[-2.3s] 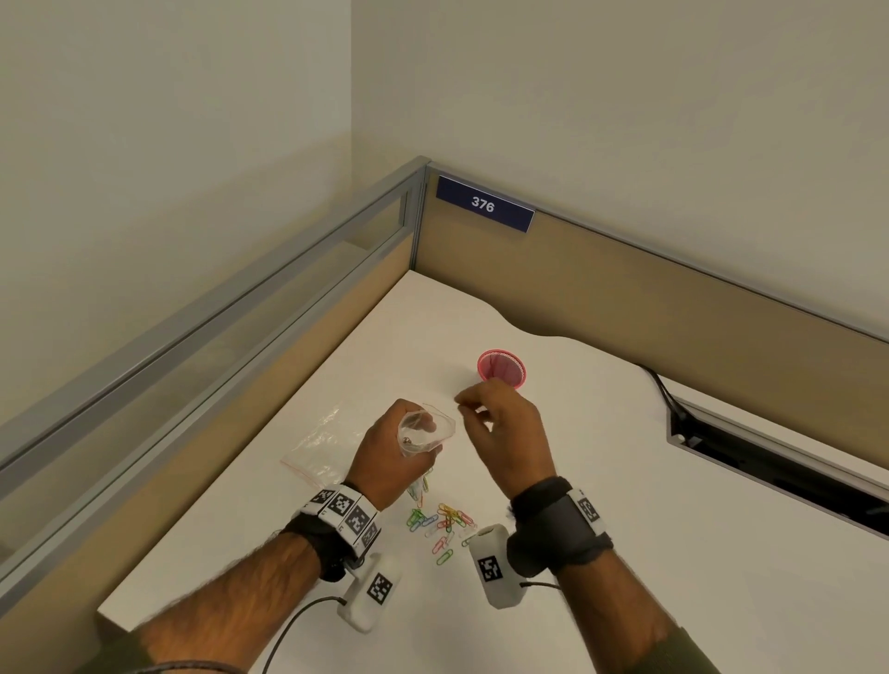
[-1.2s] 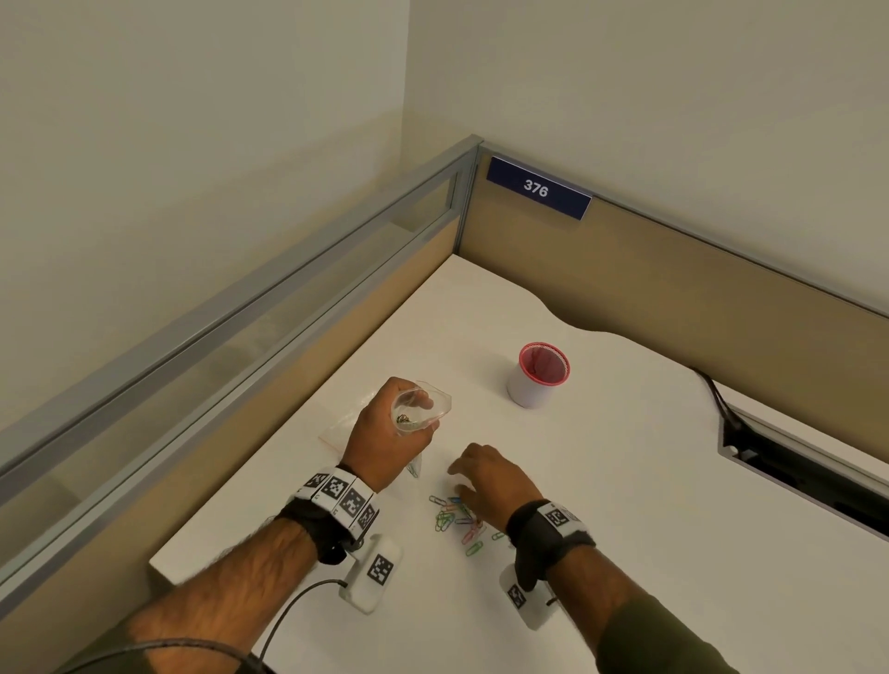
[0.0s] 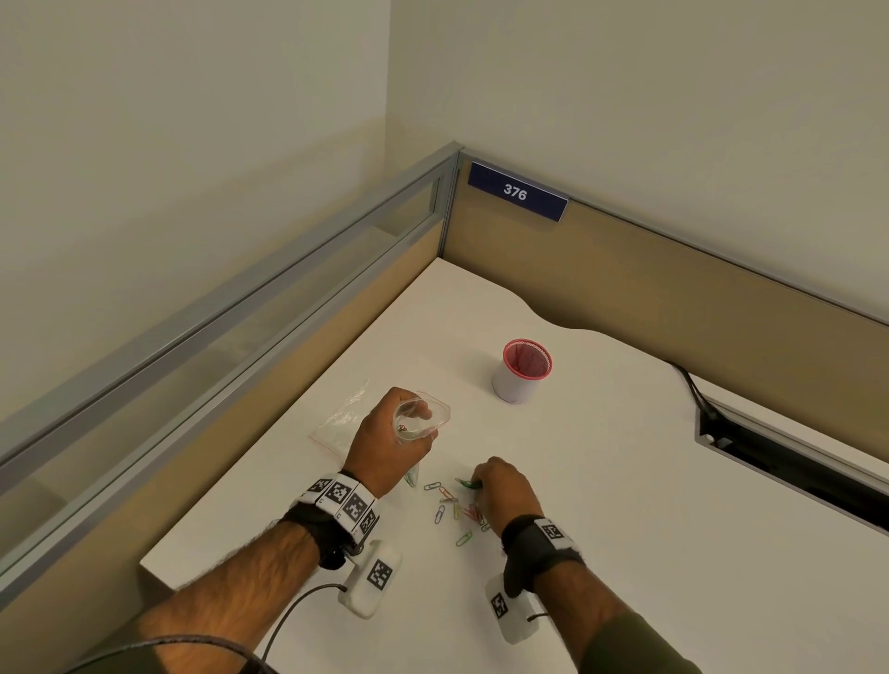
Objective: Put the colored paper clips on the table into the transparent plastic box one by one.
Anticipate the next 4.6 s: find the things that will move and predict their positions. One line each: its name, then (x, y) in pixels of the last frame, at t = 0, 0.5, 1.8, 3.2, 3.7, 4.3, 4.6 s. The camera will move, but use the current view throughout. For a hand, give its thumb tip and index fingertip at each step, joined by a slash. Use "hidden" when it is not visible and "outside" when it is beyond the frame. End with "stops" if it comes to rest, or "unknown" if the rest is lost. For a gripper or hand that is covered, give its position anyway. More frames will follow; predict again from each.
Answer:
bunch of green paper clips: (468, 484) (471, 397) hidden hidden hidden hidden hidden
right hand: (479, 485)/(475, 483) (476, 404)/(471, 397) (516, 527)/(518, 511) (445, 508)/(453, 486) (443, 497)/(446, 494) (472, 416)/(465, 411) (436, 391)/(429, 388)

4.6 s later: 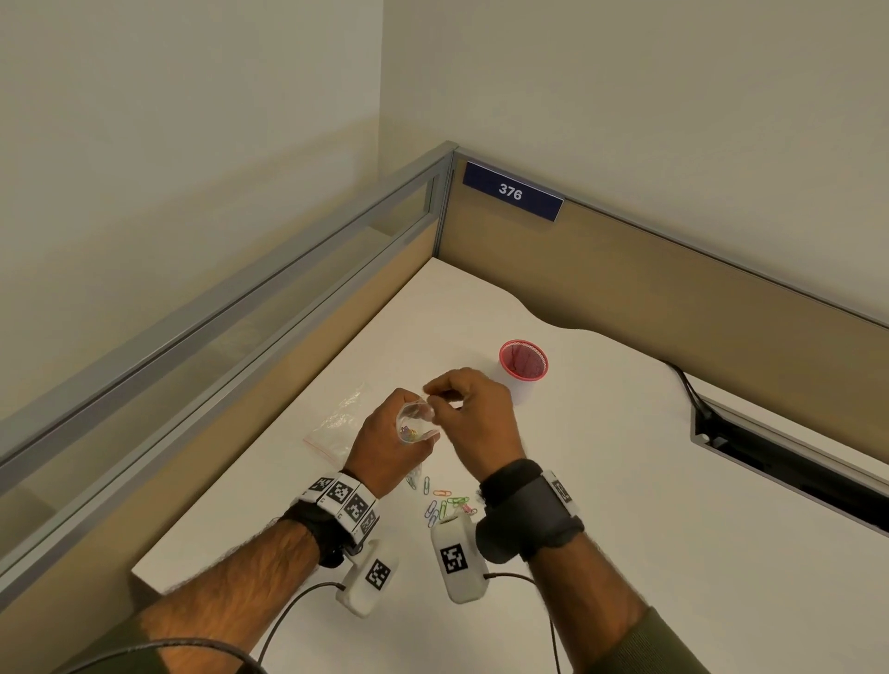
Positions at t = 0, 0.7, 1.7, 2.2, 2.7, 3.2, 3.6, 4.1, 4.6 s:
small clear zip bag: (417, 428) (409, 423) (418, 422) (418, 421) (418, 420) (424, 420) (416, 418) (424, 422) (425, 412)
left hand: (435, 436)/(425, 410) (424, 433)/(414, 407) (430, 430)/(425, 407) (432, 428)/(424, 405) (430, 427)/(423, 404) (436, 428)/(429, 405) (434, 425)/(426, 401) (454, 442)/(432, 394) (439, 423)/(429, 413)
right hand: (432, 395)/(425, 392) (432, 501)/(418, 487) (461, 523)/(458, 494) (442, 512)/(442, 497) (458, 495)/(457, 495) (468, 405)/(462, 402) (440, 390)/(434, 386) (448, 395)/(446, 398) (484, 401)/(481, 411)

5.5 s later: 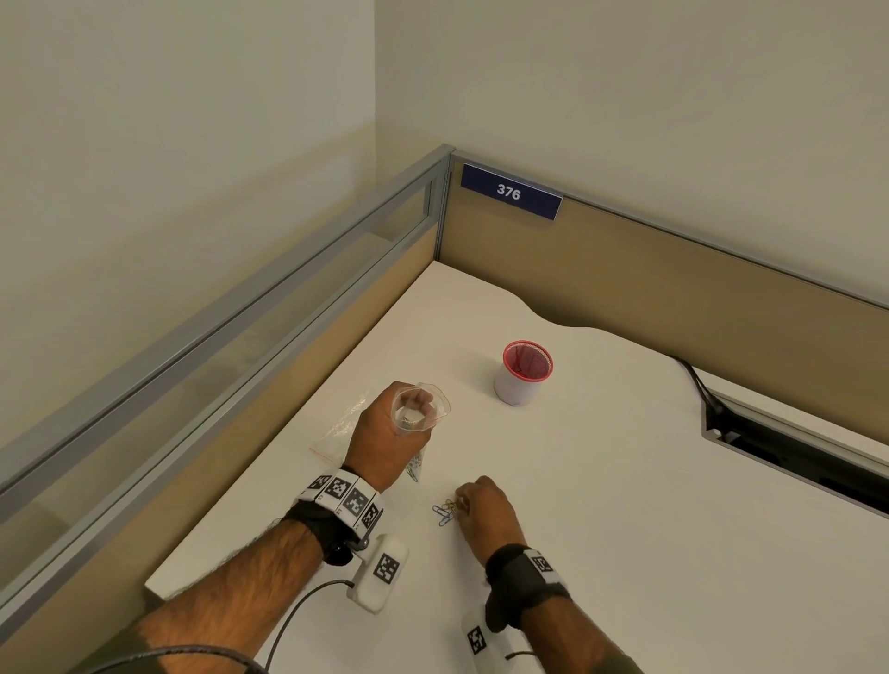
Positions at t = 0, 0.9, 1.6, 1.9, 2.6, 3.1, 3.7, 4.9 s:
bunch of yellow and green paper clips: (456, 504) (470, 514) (485, 499) (487, 432) (445, 396) hidden hidden hidden
blue paper clip: (444, 520) (444, 520) (444, 520) (444, 520) (444, 520) (444, 520) (452, 515) (443, 394)
left hand: (431, 425)/(427, 405) (436, 429)/(431, 409) (431, 426)/(427, 409) (438, 429)/(434, 411) (449, 426)/(444, 407) (435, 429)/(431, 411) (427, 425)/(423, 406) (448, 426)/(440, 403)
right hand: (461, 503)/(457, 503) (465, 519)/(469, 502) (486, 495)/(484, 497) (485, 420)/(485, 420) (445, 388)/(442, 387) (497, 477)/(494, 470) (453, 515)/(454, 504) (438, 394)/(437, 393)

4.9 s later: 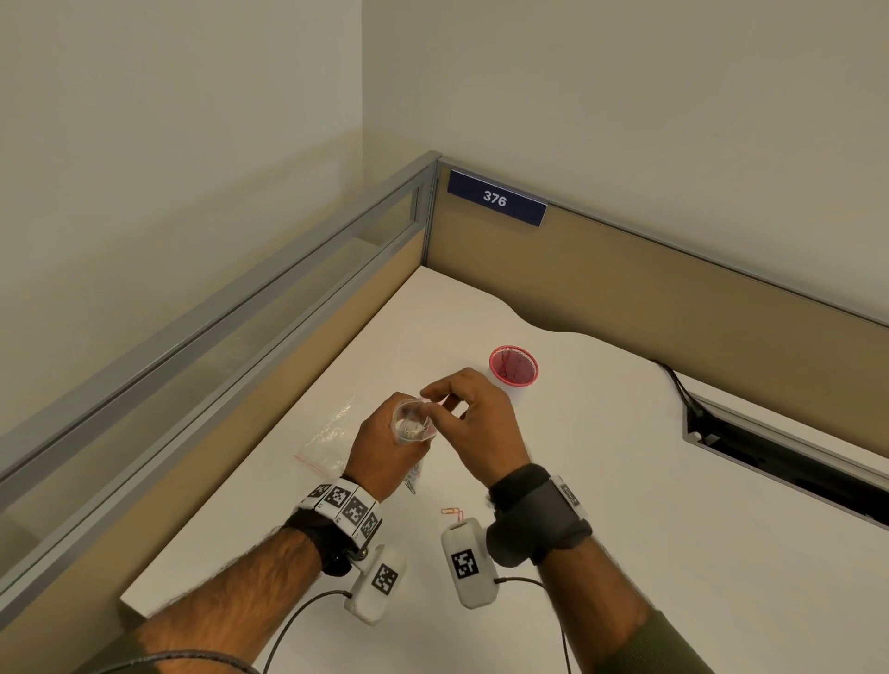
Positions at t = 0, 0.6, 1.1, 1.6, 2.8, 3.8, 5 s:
pink paper clip: (460, 514) (460, 514) (448, 511) hidden (464, 512) (472, 437) hidden
orange paper clip: (449, 510) (449, 510) (449, 510) (449, 510) (449, 510) (449, 510) (460, 451)
left hand: (434, 432)/(426, 409) (415, 434)/(413, 413) (415, 433)/(411, 413) (412, 430)/(408, 409) (418, 433)/(414, 413) (428, 441)/(426, 419) (427, 442)/(423, 422)
right hand: (424, 400)/(423, 399) (471, 513)/(469, 514) (461, 512)/(458, 518) (458, 514)/(454, 513) (469, 507)/(472, 505) (475, 436)/(475, 434) (469, 454)/(459, 449)

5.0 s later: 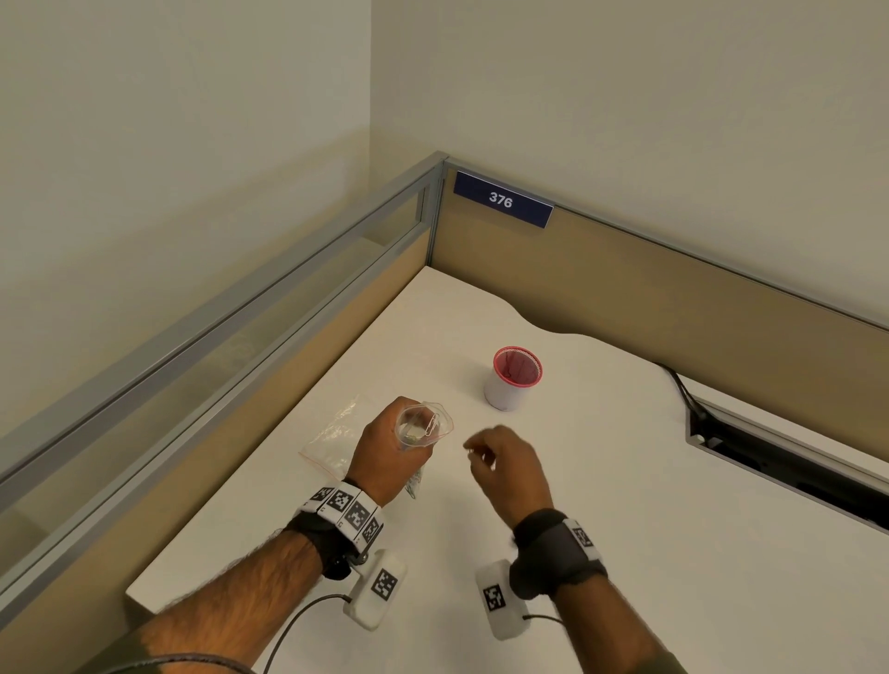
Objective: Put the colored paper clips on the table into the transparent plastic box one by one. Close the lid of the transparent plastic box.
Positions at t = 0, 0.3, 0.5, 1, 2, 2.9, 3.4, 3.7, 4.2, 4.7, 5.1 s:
small clear zip bag: (421, 431) (427, 431) (433, 433) (443, 434) (451, 445) (462, 446) (467, 446) (473, 458) (470, 460) (464, 455) (468, 446)
orange paper clip: (468, 449) (443, 416) hidden hidden hidden hidden hidden hidden hidden hidden hidden
left hand: (432, 441)/(429, 421) (446, 438)/(439, 415) (455, 441)/(444, 416) (472, 442)/(458, 405) (436, 407)/(438, 416) (446, 408)/(438, 404) (450, 418)/(450, 416) (472, 433)/(471, 419) (472, 428)/(470, 425) (461, 426)/(457, 424) (441, 416)/(432, 420)
right hand: (474, 454)/(464, 449) (453, 406)/(449, 405) (449, 420)/(448, 416) (470, 435)/(462, 437) (483, 457)/(462, 447) (498, 420)/(489, 427) (508, 424)/(504, 423) (492, 423)/(489, 425) (482, 425)/(478, 427) (486, 424)/(490, 428) (504, 424)/(506, 425)

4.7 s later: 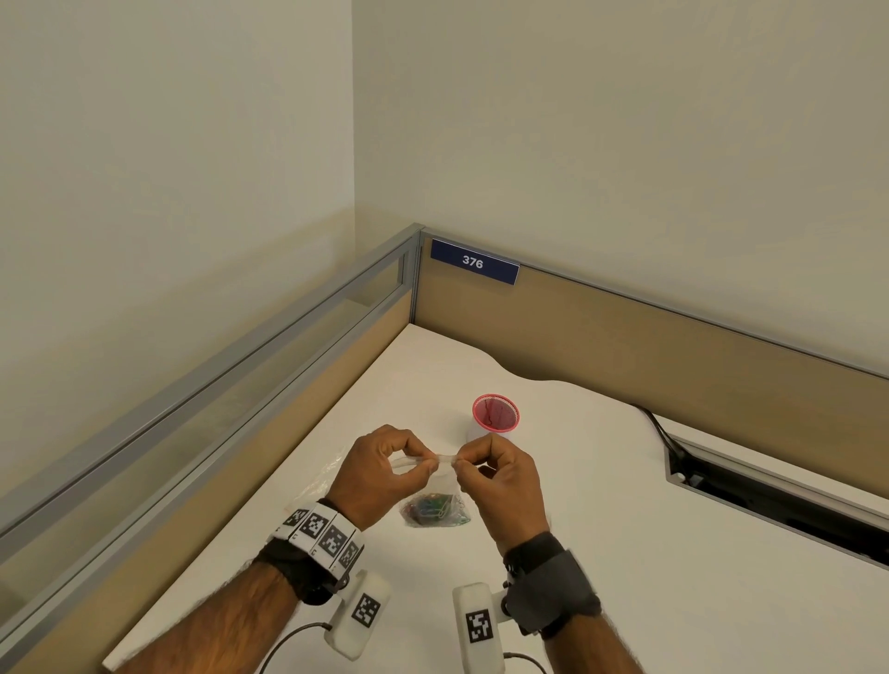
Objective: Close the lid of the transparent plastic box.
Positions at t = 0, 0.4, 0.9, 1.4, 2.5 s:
left hand: (432, 465)/(428, 464) (414, 458)/(406, 462) (413, 448)/(405, 458) (419, 457)/(413, 462) (413, 463)/(409, 465)
right hand: (456, 463)/(459, 466) (473, 462)/(475, 463) (482, 467)/(483, 466) (430, 460)/(430, 459) (476, 484)/(482, 486)

